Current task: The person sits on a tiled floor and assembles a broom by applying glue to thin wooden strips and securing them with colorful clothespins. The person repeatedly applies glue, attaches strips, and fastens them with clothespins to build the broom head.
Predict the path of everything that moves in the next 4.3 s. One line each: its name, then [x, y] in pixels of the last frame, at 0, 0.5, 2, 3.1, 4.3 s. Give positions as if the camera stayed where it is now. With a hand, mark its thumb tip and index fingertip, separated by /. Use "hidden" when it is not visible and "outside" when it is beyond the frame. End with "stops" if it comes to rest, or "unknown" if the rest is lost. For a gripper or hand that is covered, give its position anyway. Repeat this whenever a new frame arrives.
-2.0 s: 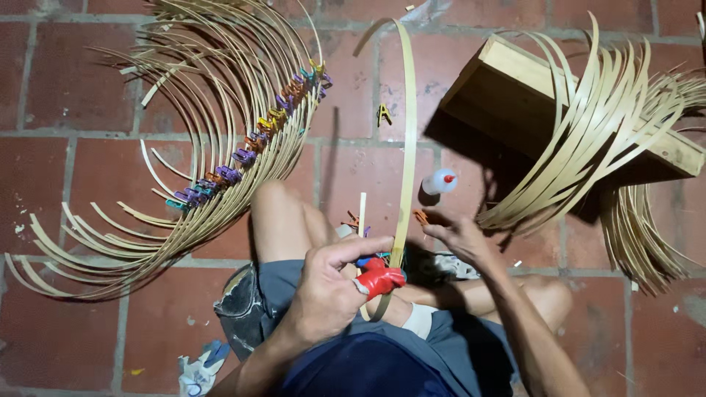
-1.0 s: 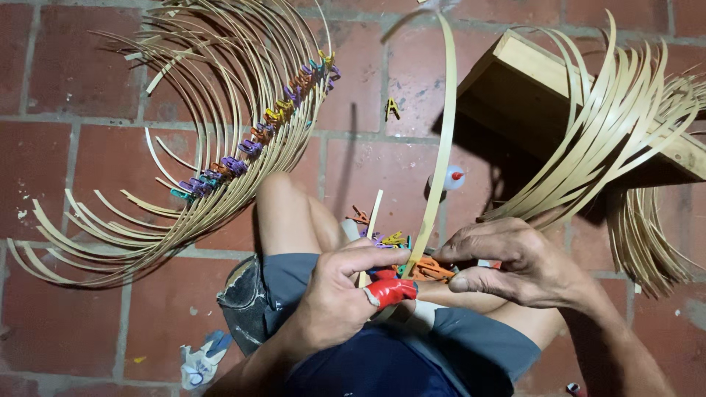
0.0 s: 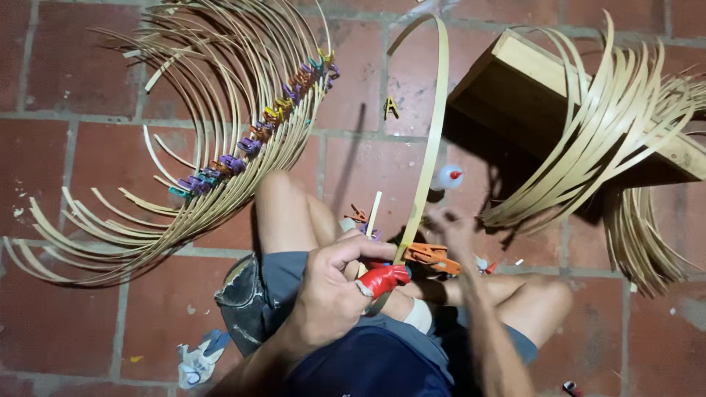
curved bamboo strip: [420, 198] [462, 155] hidden [193, 157] [193, 157]
orange clothespin: [431, 258] [441, 283] hidden hidden hidden
yellow clothespin: hidden [385, 269] [155, 215] [176, 210] [176, 210]
left hand: [392, 277]/[396, 259] [403, 297]/[405, 279] [177, 222]/[173, 215] [236, 213]/[232, 197] [379, 209]/[388, 200]
right hand: [429, 212]/[430, 214] [386, 263]/[382, 239] [519, 248]/[515, 243] [589, 202]/[593, 200] [608, 204]/[624, 199]

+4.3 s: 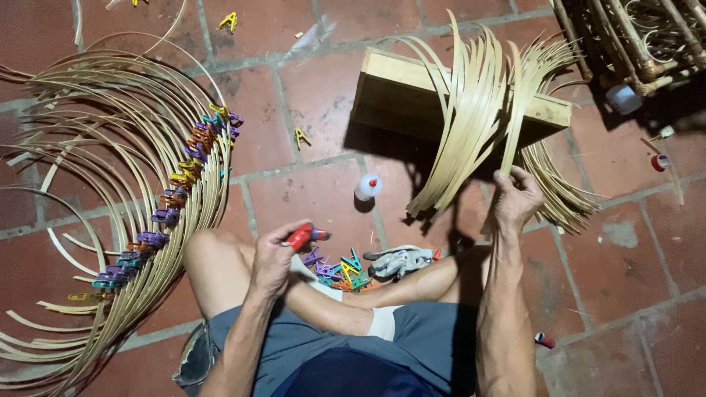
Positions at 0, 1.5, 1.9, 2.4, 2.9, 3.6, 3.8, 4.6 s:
curved bamboo strip: [512, 138] [354, 182] [331, 180] [332, 183] [320, 192] [320, 207] [320, 209] [321, 199]
glue bottle with red nozzle: [368, 186] [368, 186] [368, 186] [368, 186] [368, 186] [368, 186] [368, 186] [415, 208]
left hand: [302, 233]/[310, 222] [316, 268]/[311, 232] [316, 266]/[311, 231] [310, 268]/[308, 234] [339, 276]/[320, 231] [336, 278]/[330, 240] [332, 282]/[327, 242] [335, 276]/[327, 237]
right hand: [499, 171]/[510, 163] [358, 84]/[356, 83] [342, 79]/[341, 77] [344, 124]/[332, 121] [329, 253]/[309, 204] [368, 231]/[359, 198] [398, 205]/[409, 193] [413, 229]/[424, 186]

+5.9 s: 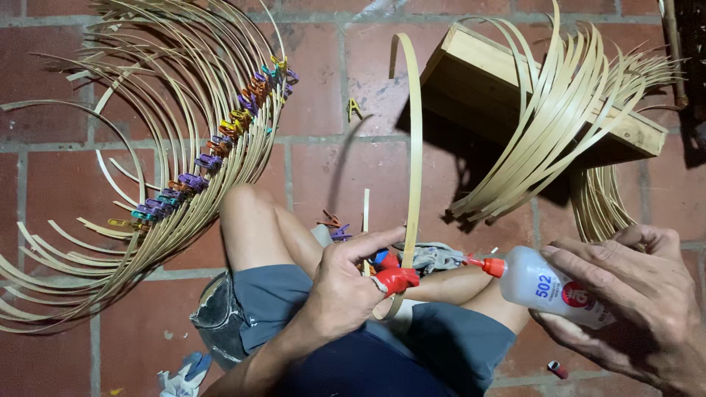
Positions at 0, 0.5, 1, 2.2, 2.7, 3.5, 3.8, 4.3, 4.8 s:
curved bamboo strip: [415, 196] [411, 195] [397, 192] [418, 206] [411, 191] [395, 187] [400, 199] [450, 155] [451, 111]
glue bottle with red nozzle: [548, 286] [494, 213] [426, 188] stops
teal clothespin: hidden hidden hidden [424, 277] [419, 259] [397, 257] [402, 266] [412, 291] [397, 275]
yellow clothespin: hidden hidden hidden hidden hidden hidden hidden [365, 266] [346, 250]
left hand: [407, 279]/[404, 232] [403, 277]/[401, 234] [381, 269]/[384, 237] [396, 297]/[401, 267] [386, 276]/[390, 244] [366, 277]/[371, 243] [373, 285]/[376, 255] [376, 296]/[383, 290] [354, 283]/[359, 272]
right hand: [548, 310]/[552, 248] [486, 232]/[510, 187] [420, 201]/[438, 186] [443, 293]/[430, 264] [417, 238]/[413, 223] [372, 259]/[370, 252] [401, 251]/[396, 248] [389, 281]/[358, 251] [361, 246]/[331, 173]

